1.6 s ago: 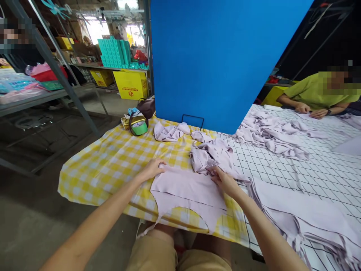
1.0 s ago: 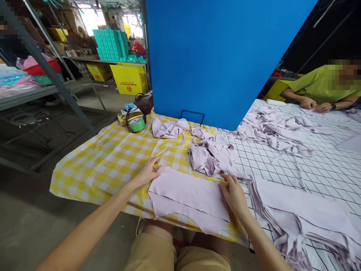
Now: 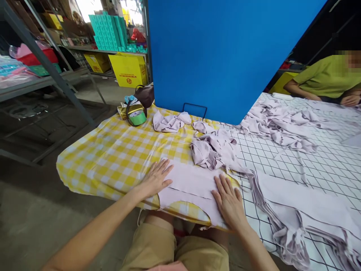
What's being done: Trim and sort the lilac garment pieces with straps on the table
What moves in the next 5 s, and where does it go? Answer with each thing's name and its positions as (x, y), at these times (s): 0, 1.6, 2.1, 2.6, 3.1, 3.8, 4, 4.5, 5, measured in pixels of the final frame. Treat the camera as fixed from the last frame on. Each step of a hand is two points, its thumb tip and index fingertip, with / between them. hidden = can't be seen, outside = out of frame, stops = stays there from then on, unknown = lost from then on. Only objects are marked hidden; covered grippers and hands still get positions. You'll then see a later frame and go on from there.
right hand: (215, 189)/(215, 177) outside (248, 221)/(243, 231) (224, 218)/(224, 213) (219, 204)/(216, 209) (212, 193)/(212, 197) (213, 193)/(212, 197) (212, 192)/(210, 196) (208, 194)/(211, 198)

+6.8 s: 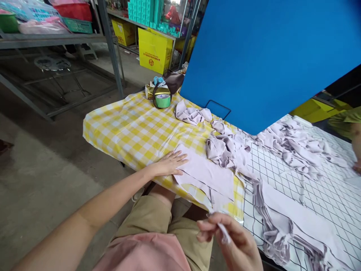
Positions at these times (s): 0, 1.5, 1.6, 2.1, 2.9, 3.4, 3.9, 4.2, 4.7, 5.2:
left hand: (183, 175)/(189, 162) (185, 172)/(186, 176) (183, 167)/(188, 170) (196, 178)/(194, 176) (190, 172)/(190, 176) (189, 170)/(188, 171) (191, 170)/(188, 170) (190, 169)/(189, 171) (186, 171)/(188, 172) (179, 155)/(183, 155)
right hand: (218, 230)/(208, 223) (195, 180)/(191, 180) (197, 176)/(195, 177) (196, 177)/(194, 179) (195, 173)/(193, 176) (195, 172)/(192, 175) (195, 172)/(192, 174) (194, 171)/(192, 174) (195, 188)/(194, 185) (190, 210)/(189, 200)

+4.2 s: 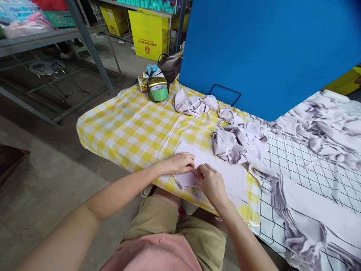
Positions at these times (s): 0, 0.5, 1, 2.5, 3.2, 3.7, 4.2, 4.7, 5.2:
lilac camisole top: (212, 172) (212, 175) (210, 176) (268, 160) (277, 162) (208, 200) (213, 206) outside outside
left hand: (194, 169)/(193, 172) (189, 173)/(191, 173) (180, 155)/(185, 154) (213, 120)/(203, 123) (199, 126)/(190, 124) (160, 185)/(169, 195) (170, 190)/(174, 196) (280, 219)/(264, 220) (335, 210)/(313, 209)
right hand: (199, 171)/(197, 174) (198, 198)/(198, 192) (195, 219)/(194, 206) (316, 163)/(311, 170) (335, 180)/(320, 176) (251, 245)/(245, 242) (256, 247)/(247, 243) outside outside

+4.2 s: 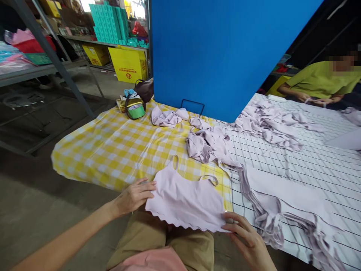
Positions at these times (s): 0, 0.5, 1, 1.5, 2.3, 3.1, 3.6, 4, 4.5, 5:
lilac camisole top: (187, 200) (292, 238) (329, 219) (287, 193) (284, 195) stops
lilac camisole top: hidden hidden hidden hidden (211, 148) (205, 152) (210, 166) (209, 187) (212, 190) (232, 179)
left hand: (147, 194)/(152, 200) (220, 190)/(215, 196) (270, 180)/(260, 184) (244, 171)/(250, 170) (205, 149)/(209, 146) (199, 136)/(210, 134) (213, 150)/(215, 158) (216, 164)/(214, 169) (194, 168)/(199, 168) (191, 150)/(206, 137)
right hand: (227, 229)/(221, 229) outside outside (321, 189)/(315, 191) (220, 146)/(218, 144) (202, 163)/(203, 156) (218, 160)/(214, 162) (223, 168)/(221, 172) (224, 174)/(222, 179) (290, 159)/(285, 164)

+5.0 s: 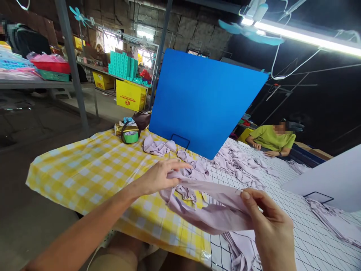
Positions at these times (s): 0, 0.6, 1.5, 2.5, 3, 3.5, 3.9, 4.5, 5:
lilac camisole top: (207, 207) (189, 215) (171, 210) (170, 199) (169, 205) (168, 204) (164, 203) stops
left hand: (178, 179)/(190, 170) (174, 179)/(172, 184) (161, 180)/(165, 182) (146, 178)/(149, 178) (144, 186)/(147, 185) (146, 189)/(148, 188) (147, 190)/(148, 189) (150, 189)/(148, 190) (151, 189)/(150, 193)
right hand: (242, 193)/(241, 197) (212, 194)/(212, 198) (209, 196)/(209, 199) (195, 199)/(196, 197) (193, 204)/(192, 201) (191, 209)/(187, 198) (176, 202)/(174, 202) (175, 202)/(173, 207) (180, 201)/(177, 209)

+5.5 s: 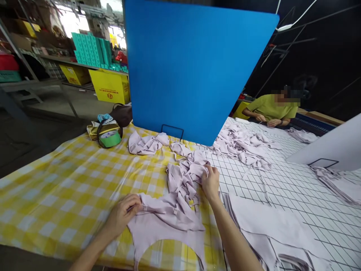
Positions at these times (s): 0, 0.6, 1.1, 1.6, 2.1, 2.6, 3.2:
lilac camisole top: (165, 223) (166, 223) (157, 248) stops
lilac camisole top: (197, 172) (202, 176) (205, 211) (198, 226) (218, 239) (216, 221) (196, 231)
left hand: (142, 205)/(140, 211) (143, 201)/(144, 199) (195, 214)/(195, 209) (181, 206)/(183, 204) (202, 270)/(206, 267) (182, 230)/(178, 230) (187, 212)/(198, 203)
right hand: (205, 172)/(202, 165) (208, 163)/(210, 172) (210, 180)/(210, 187) (209, 187)/(213, 191) (236, 187)/(235, 188) (240, 174)/(242, 176) (212, 205)/(208, 221)

